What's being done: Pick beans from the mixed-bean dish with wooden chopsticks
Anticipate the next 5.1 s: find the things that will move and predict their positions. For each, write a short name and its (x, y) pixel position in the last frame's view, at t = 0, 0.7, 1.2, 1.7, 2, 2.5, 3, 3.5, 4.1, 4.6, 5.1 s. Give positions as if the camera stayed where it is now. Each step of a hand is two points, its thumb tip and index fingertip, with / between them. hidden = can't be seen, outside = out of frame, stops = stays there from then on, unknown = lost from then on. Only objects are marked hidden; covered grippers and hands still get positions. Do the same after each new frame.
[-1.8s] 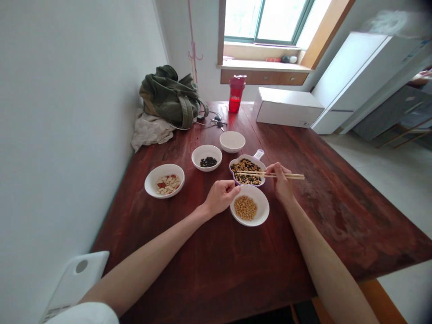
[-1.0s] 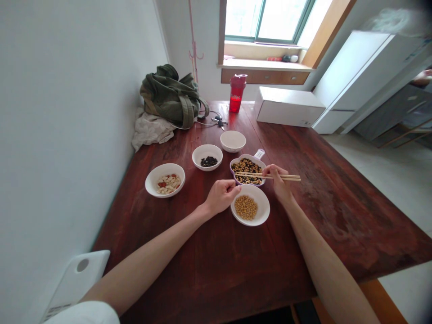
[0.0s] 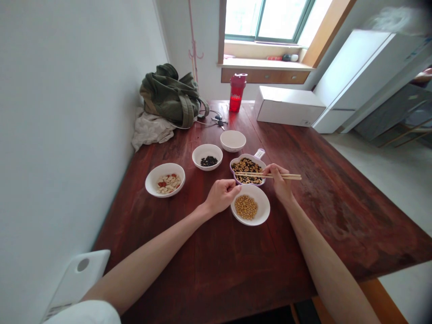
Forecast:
pair of wooden chopsticks: (269, 176) (268, 176) (268, 176) (266, 174) (263, 173) (282, 171) (279, 175) (277, 174) (270, 182) (284, 171) (280, 172)
right hand: (272, 165)/(264, 175) (270, 166)/(263, 176) (269, 167)/(262, 176) (259, 170)/(259, 174) (257, 171)/(255, 172) (291, 158)/(277, 172) (295, 159)/(274, 177) (282, 162)/(272, 174) (253, 176)/(254, 182) (277, 160)/(277, 167) (279, 160)/(277, 169)

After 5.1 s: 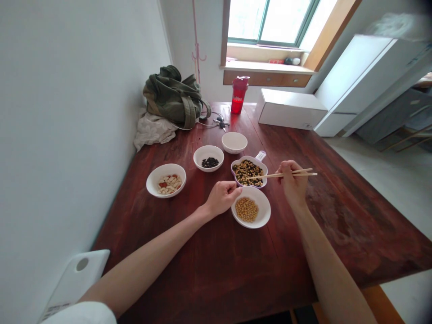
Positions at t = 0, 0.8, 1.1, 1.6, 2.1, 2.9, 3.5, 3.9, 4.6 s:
pair of wooden chopsticks: (282, 175) (270, 176) (278, 176) (274, 176) (268, 172) (266, 178) (275, 172) stops
right hand: (280, 163)/(279, 172) (266, 172)/(264, 179) (280, 169)/(274, 180) (266, 174)/(266, 179) (265, 171)/(261, 174) (260, 176)/(256, 178) (273, 168)/(268, 171) stops

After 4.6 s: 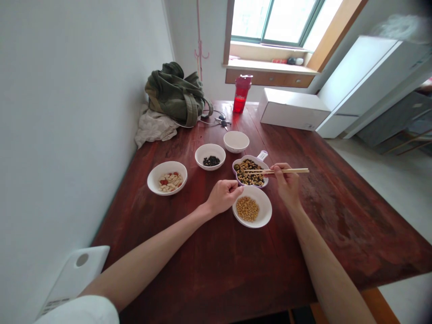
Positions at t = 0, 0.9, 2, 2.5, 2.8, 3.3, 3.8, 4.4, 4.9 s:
pair of wooden chopsticks: (276, 171) (277, 170) (279, 170) (279, 170) (279, 169) (280, 169) (274, 180) (279, 170) (277, 171)
right hand: (275, 166)/(271, 169) (276, 166)/(274, 169) (277, 165)/(275, 168) (277, 165)/(276, 168) (278, 165)/(276, 168) (281, 164)/(281, 167) (278, 172)/(277, 175) (280, 165)/(279, 168) (277, 166)/(277, 169)

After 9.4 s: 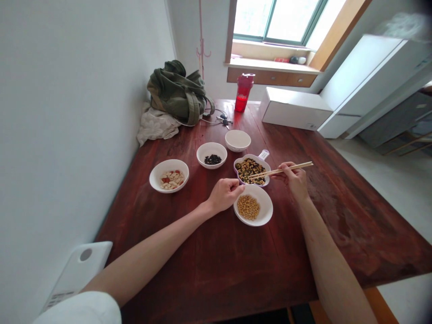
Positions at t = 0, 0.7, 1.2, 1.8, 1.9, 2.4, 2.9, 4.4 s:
pair of wooden chopsticks: (281, 170) (281, 170) (282, 170) (281, 170) (281, 170) (282, 169) (281, 170) (290, 169)
right hand: (281, 165)/(280, 168) (281, 165)/(281, 169) (282, 165)/(281, 168) (281, 165)/(280, 168) (281, 165)/(280, 168) (284, 164)/(284, 168) (281, 165)/(281, 168) (292, 163)/(292, 166)

